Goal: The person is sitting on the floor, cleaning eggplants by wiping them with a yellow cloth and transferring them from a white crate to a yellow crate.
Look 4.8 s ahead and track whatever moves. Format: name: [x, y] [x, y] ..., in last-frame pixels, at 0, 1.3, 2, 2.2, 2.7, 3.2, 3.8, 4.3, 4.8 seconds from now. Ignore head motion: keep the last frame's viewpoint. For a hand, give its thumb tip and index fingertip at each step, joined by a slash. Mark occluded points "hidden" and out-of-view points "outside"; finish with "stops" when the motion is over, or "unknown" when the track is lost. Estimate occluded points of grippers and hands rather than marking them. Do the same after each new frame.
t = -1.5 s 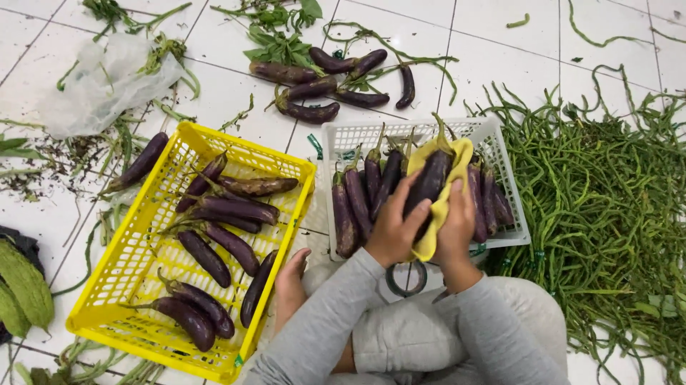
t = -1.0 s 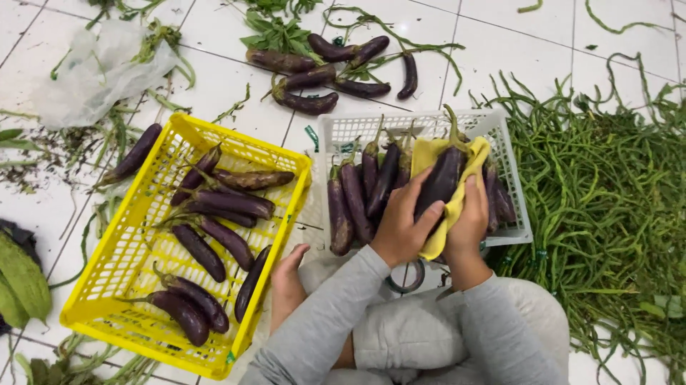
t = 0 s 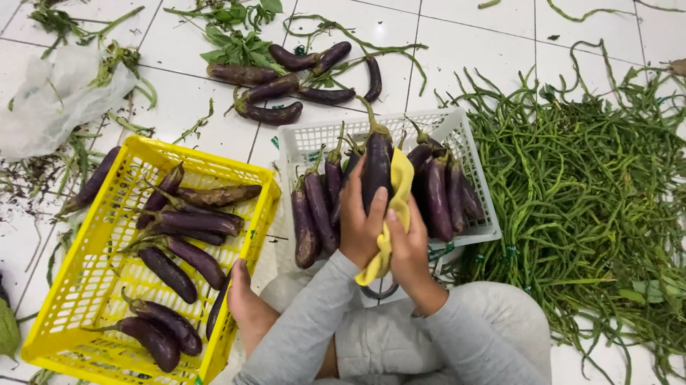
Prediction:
long purple eggplant with green stem: [377, 171] [410, 186] [409, 184] [421, 191] [412, 186] [381, 173] [377, 171] [396, 173] [421, 187]
yellow cloth: [396, 209] [424, 213] [427, 210] [436, 212] [429, 214] [398, 218] [395, 219] [407, 226] [428, 231]
left hand: [385, 190]/[369, 155] [419, 208]/[409, 173] [411, 204]/[404, 167] [418, 216]/[410, 170] [407, 207]/[401, 169] [373, 190]/[368, 155] [370, 184]/[366, 155] [390, 194]/[382, 159] [430, 222]/[408, 167]
right hand: [391, 213]/[399, 183] [433, 195]/[425, 182] [433, 200]/[441, 167] [449, 197]/[460, 167] [436, 203]/[444, 170] [387, 226]/[403, 188] [395, 224]/[403, 189] [405, 221]/[415, 187] [457, 196]/[429, 196]

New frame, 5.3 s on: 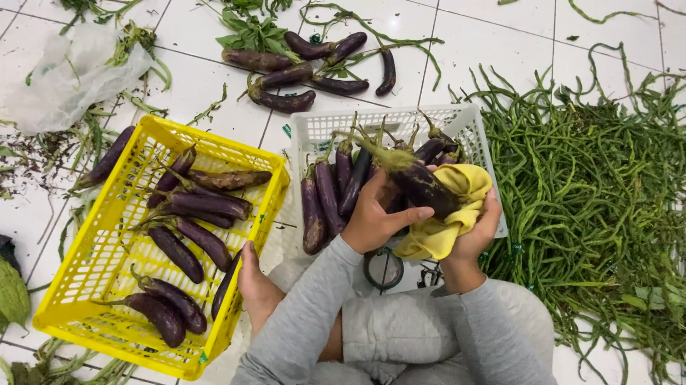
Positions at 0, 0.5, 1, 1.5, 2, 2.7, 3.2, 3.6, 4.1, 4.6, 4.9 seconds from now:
long purple eggplant with green stem: [421, 185] [428, 213] [416, 207] [401, 193] [400, 196] [420, 206] [410, 200] [420, 200] [401, 176] [372, 174] [415, 203]
yellow cloth: [450, 212] [478, 206] [464, 199] [448, 199] [443, 209] [462, 220] [463, 199] [451, 204] [437, 203] [409, 230] [442, 210]
left hand: [428, 216]/[422, 169] [444, 245]/[443, 201] [442, 238]/[438, 195] [424, 205]/[426, 186] [428, 208]/[415, 192] [438, 233]/[436, 205] [444, 224]/[437, 194] [449, 222]/[435, 185] [410, 200]/[397, 167] [366, 167]/[376, 156] [413, 225]/[408, 173]
right hand: [502, 190]/[474, 182] [533, 228]/[502, 204] [480, 209]/[478, 211] [451, 202]/[456, 202] [461, 200]/[453, 204] [480, 220]/[476, 206] [476, 212]/[463, 210] [479, 182]/[466, 178] [460, 189]/[442, 183] [436, 196]/[421, 218] [493, 189]/[461, 170]

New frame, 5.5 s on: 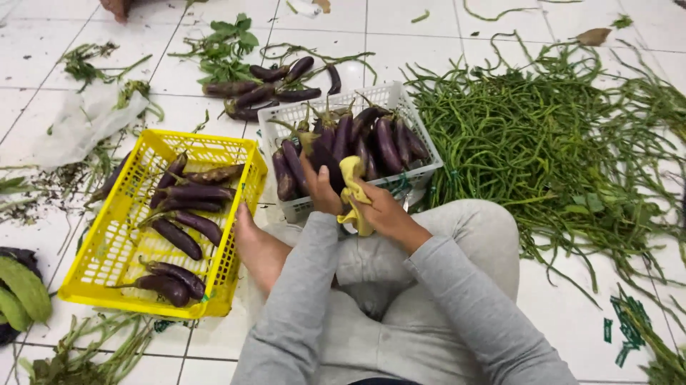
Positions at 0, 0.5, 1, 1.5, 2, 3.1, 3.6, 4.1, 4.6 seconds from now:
long purple eggplant with green stem: [325, 164] [354, 214] [400, 265] [372, 270] [373, 251] [343, 240] [353, 239] [346, 245] [357, 243]
yellow cloth: [353, 192] [416, 233] [492, 296] [422, 248] [420, 237] [339, 264] [345, 271] [343, 269] [354, 267]
left hand: [324, 165]/[306, 147] [345, 209]/[333, 182] [393, 262]/[400, 222] [363, 269]/[372, 234] [354, 242]/[369, 217] [366, 241]/[376, 229] [367, 238]/[371, 224] stops
right hand: [353, 200]/[348, 176] [438, 229]/[433, 215] [541, 300]/[536, 276] [440, 232]/[441, 217] [447, 223]/[447, 213] [341, 306]/[330, 267] [341, 302]/[335, 261] [337, 305]/[328, 268] [340, 308]/[333, 267]

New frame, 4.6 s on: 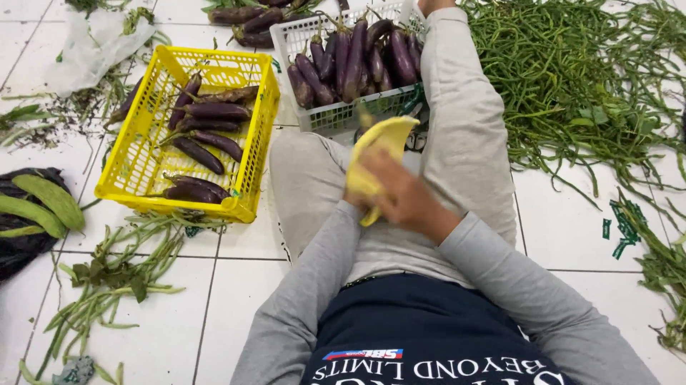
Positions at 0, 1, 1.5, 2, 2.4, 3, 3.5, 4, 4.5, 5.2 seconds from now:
long purple eggplant with green stem: [373, 163] [386, 176] [380, 167] [380, 175] [363, 159] [352, 158] [383, 163] [371, 162] [352, 167] [387, 183]
yellow cloth: [377, 159] [391, 169] [374, 173] [375, 183] [358, 200] [380, 193] [407, 182] [410, 182] [350, 188] [392, 163]
left hand: [384, 160]/[384, 145] [334, 202]/[353, 194] [323, 212]/[346, 209] [351, 148]/[378, 147] [347, 148]/[367, 132] [352, 156]/[344, 142] [405, 177]/[387, 151] [371, 155]/[370, 147] [369, 158]/[373, 143] [378, 164]/[391, 151]
right hand: [366, 198]/[358, 159] [382, 182]/[370, 152] [370, 193]/[350, 172] [374, 192]/[359, 164] [356, 212]/[334, 193] [364, 181]/[367, 177] [410, 141]/[402, 150] [414, 146]/[413, 164] [350, 220]/[338, 177] [396, 149]/[394, 117]

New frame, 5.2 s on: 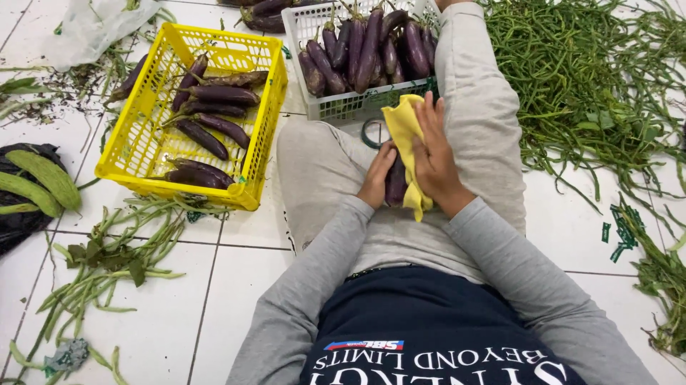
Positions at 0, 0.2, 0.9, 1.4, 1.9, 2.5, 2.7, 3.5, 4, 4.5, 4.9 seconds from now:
long purple eggplant with green stem: [398, 171] [373, 151] [373, 151] [374, 152] [391, 161] [379, 162] [377, 161] [391, 169] [401, 173] [404, 175] [378, 151]
yellow cloth: [408, 149] [366, 169] [365, 172] [381, 161] [424, 148] [396, 168] [388, 166] [405, 160] [412, 162] [414, 161] [384, 178]
left hand: [390, 151]/[404, 138] [392, 152]/[405, 142] [389, 148]/[402, 146] [368, 146]/[381, 147] [377, 144]/[393, 148] [361, 144]/[378, 151] [366, 146]/[380, 150] [379, 149]/[390, 143] [389, 149]/[405, 146] [393, 155]/[404, 155] [388, 146]/[400, 145]
right hand: [414, 135]/[416, 101] [366, 194]/[354, 156] [363, 188]/[348, 172] [381, 170]/[374, 140] [428, 130]/[435, 122] [393, 170]/[401, 163] [384, 169]/[392, 150] [400, 151]/[410, 146] [405, 154]/[421, 146] [407, 159]/[419, 147] [386, 175]/[386, 165]

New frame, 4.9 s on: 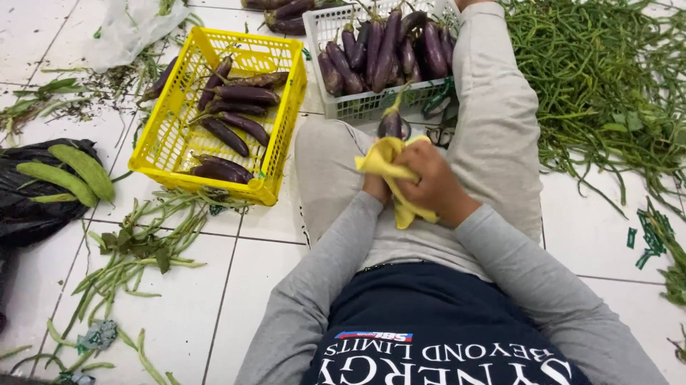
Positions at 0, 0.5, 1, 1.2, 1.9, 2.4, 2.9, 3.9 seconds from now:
long purple eggplant with green stem: [388, 150] [385, 147] [381, 149] [405, 170] [405, 169] [408, 171] [395, 152] [398, 156]
yellow cloth: [392, 174] [387, 180] [381, 183] [416, 158] [424, 155] [419, 159] [392, 178] [386, 181]
left hand: [398, 145]/[411, 143] [390, 149]/[401, 148] [391, 145]/[408, 143] [385, 144]/[405, 138] [392, 147]/[409, 146] [405, 148]/[411, 149] [390, 155]/[396, 144] [389, 150]/[391, 141]
right hand: [395, 172]/[394, 162] [383, 182]/[389, 170] [381, 187]/[383, 174] [415, 149]/[421, 135] [426, 141]/[430, 134] [421, 148]/[423, 139] [395, 178]/[396, 164] [387, 186]/[390, 174]

